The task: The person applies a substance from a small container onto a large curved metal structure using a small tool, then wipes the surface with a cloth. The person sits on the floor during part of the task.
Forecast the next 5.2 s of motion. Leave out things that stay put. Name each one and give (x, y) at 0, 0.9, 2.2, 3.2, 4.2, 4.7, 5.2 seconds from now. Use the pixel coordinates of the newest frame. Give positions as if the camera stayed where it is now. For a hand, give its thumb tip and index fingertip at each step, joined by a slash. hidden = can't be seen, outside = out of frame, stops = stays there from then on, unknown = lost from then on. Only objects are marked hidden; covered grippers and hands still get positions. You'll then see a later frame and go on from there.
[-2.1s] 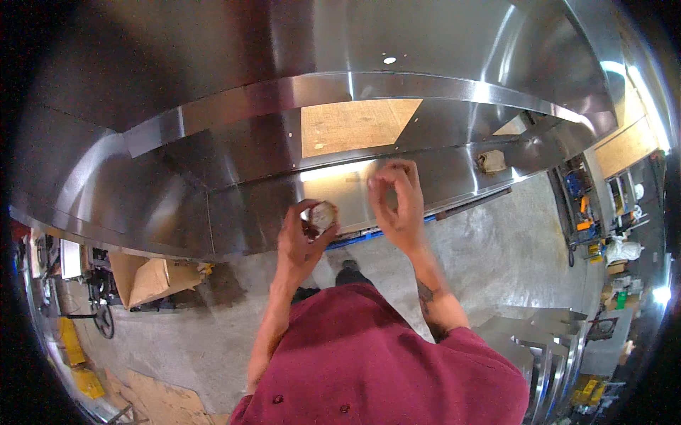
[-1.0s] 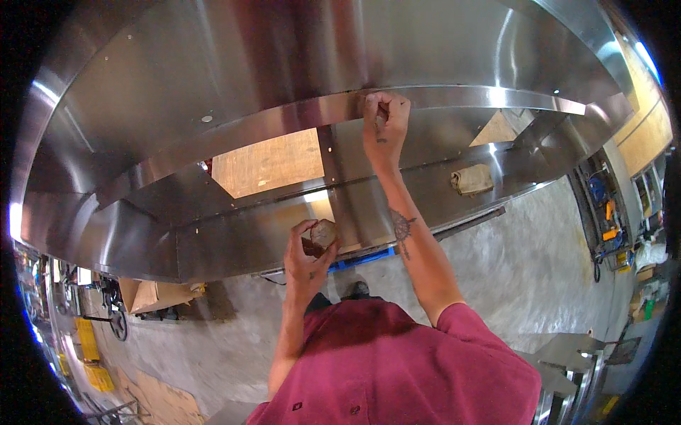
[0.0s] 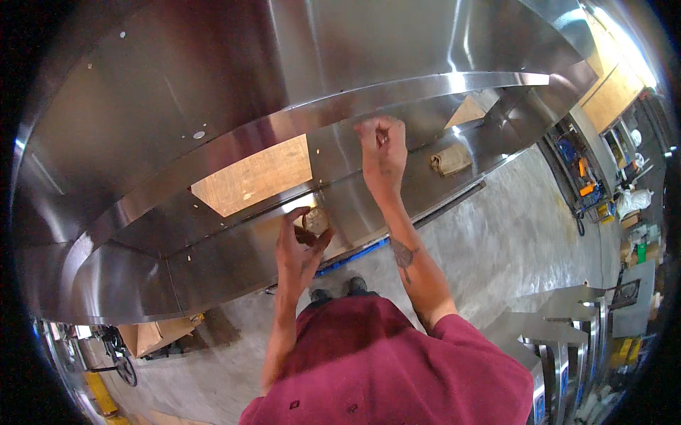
small glass jar: (312, 222) (338, 201) (385, 188) (368, 190) (493, 137) (487, 135) (481, 138)
thin applicator stick: (350, 125) (429, 118) (457, 84) (476, 79) (503, 134) (507, 80) (507, 76)
left hand: (331, 231)/(305, 210) (355, 211)/(334, 187) (401, 195)/(380, 173) (386, 201)/(367, 180) (498, 151)/(493, 128) (495, 143)/(483, 126) (487, 146)/(478, 128)
right hand: (363, 128)/(367, 127) (446, 123)/(444, 122) (472, 88)/(468, 88) (487, 85)/(483, 87) (505, 139)/(509, 134) (513, 84)/(512, 86) (511, 80)/(511, 82)

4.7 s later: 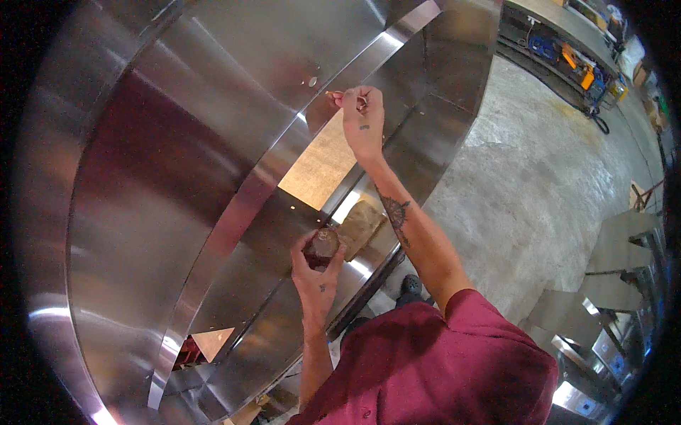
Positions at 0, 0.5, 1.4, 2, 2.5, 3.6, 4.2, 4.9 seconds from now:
small glass jar: (323, 245) (328, 242) (326, 253) (369, 204) (389, 169) (390, 166) (389, 168) (383, 177)
thin applicator stick: (333, 96) (323, 95) (327, 91) (405, 45) (419, 12) (419, 13) (420, 11) (380, 40)
left hand: (343, 248)/(314, 232) (344, 247)/(319, 230) (345, 258)/(319, 238) (385, 208)/(357, 196) (407, 171)/(378, 161) (408, 167)/(380, 158) (407, 168)/(379, 161) (400, 177)/(374, 170)
right hand: (348, 92)/(352, 93) (335, 95)/(338, 95) (338, 92)/(342, 95) (419, 47)/(417, 51) (431, 11)/(432, 15) (431, 10)/(432, 13) (431, 10)/(434, 12) (390, 43)/(393, 43)

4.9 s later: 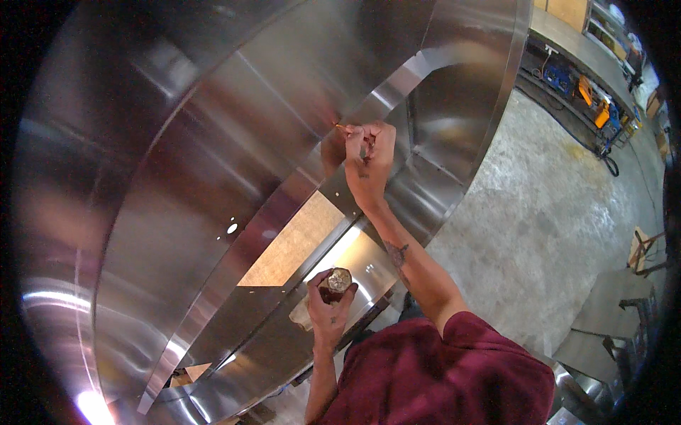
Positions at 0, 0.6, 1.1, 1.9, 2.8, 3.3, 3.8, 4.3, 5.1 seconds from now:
small glass jar: (336, 283) (335, 283) (337, 254) (359, 231) (347, 253) (350, 255) (349, 267) (288, 380) outside
thin applicator stick: (340, 126) (342, 126) (363, 164) (400, 189) (417, 82) (420, 81) (427, 92) (287, 375) hidden
left hand: (353, 285)/(329, 273) (352, 285)/(326, 271) (356, 260)/(328, 242) (376, 240)/(351, 215) (366, 258)/(338, 237) (368, 261)/(340, 242) (367, 273)/(338, 256) (305, 378)/(273, 375) outside
right hand: (353, 131)/(357, 130) (352, 132)/(358, 129) (376, 173)/(382, 167) (407, 196)/(414, 187) (424, 88)/(422, 91) (425, 85)/(422, 86) (434, 101)/(433, 103) (297, 372)/(294, 368) outside

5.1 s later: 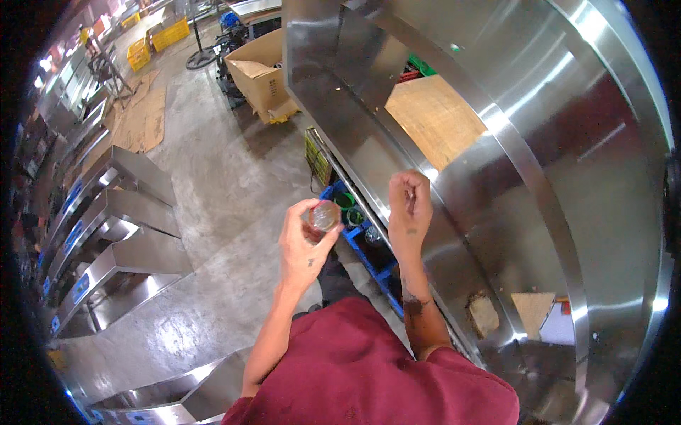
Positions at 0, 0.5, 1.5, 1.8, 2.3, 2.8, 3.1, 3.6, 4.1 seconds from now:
small glass jar: (323, 217) (273, 152) (271, 142) (272, 141) (271, 138) (288, 153) (309, 203) (362, 298) (398, 317)
thin applicator stick: hidden hidden hidden hidden hidden (304, 136) (319, 200) hidden hidden
left hand: (337, 229)/(314, 202) (288, 158)/(266, 146) (284, 148)/(264, 136) (284, 146)/(264, 135) (283, 143)/(263, 131) (298, 161)/(281, 147) (318, 214)/(306, 190) (360, 311)/(367, 290) (398, 326)/(401, 312)
right hand: (392, 179)/(394, 176) (347, 28)/(346, 28) (347, 9)/(347, 8) (347, 9)/(346, 9) (346, 15)/(344, 16) (315, 135)/(316, 130) (351, 197)/(353, 183) (365, 326)/(368, 326) (332, 372)/(326, 371)

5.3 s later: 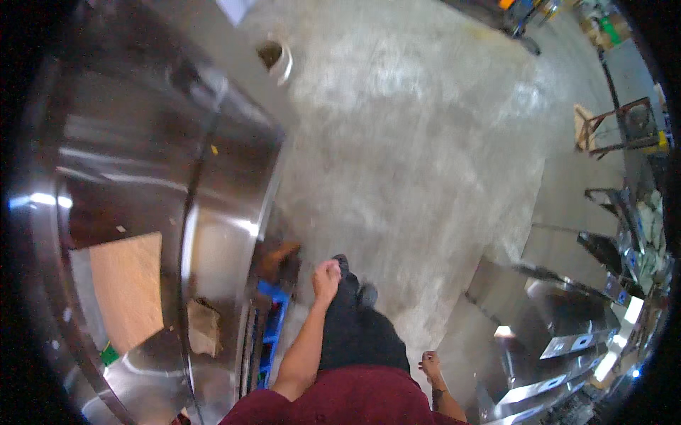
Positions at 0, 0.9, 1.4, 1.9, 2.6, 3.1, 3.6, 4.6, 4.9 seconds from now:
off-white wiping cloth: hidden hidden hidden hidden (279, 62) (257, 50) (249, 38) hidden hidden
left hand: (335, 265)/(336, 264) (341, 58)/(338, 54) (297, 89)/(293, 90) (285, 95)/(278, 99) (303, 71)/(297, 74) (361, 44)/(362, 50) (402, 21)/(405, 29) (436, 55)/(436, 58) (465, 95)/(463, 96)
right hand: (424, 351)/(424, 353) (374, 51)/(375, 54) (312, 48)/(312, 48) (284, 83)/(281, 88) (276, 57)/(277, 58) (256, 49)/(255, 51) (236, 43)/(241, 45) (193, 15)/(202, 15) (176, 4)/(187, 3)

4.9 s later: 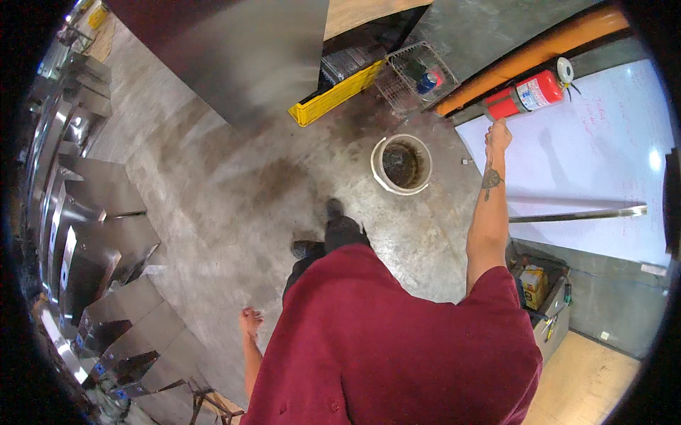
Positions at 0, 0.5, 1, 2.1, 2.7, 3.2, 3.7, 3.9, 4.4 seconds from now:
off-white wiping cloth: hidden hidden hidden (107, 54) (110, 6) hidden hidden hidden hidden
left hand: (248, 305)/(251, 304) (234, 276)/(236, 275) (192, 248)/(194, 247) (103, 57)/(102, 58) (104, 10)/(108, 8) unknown
right hand: (502, 115)/(493, 125) (515, 112)/(512, 114) (356, 188)/(358, 187) (112, 50)/(115, 51) outside unknown

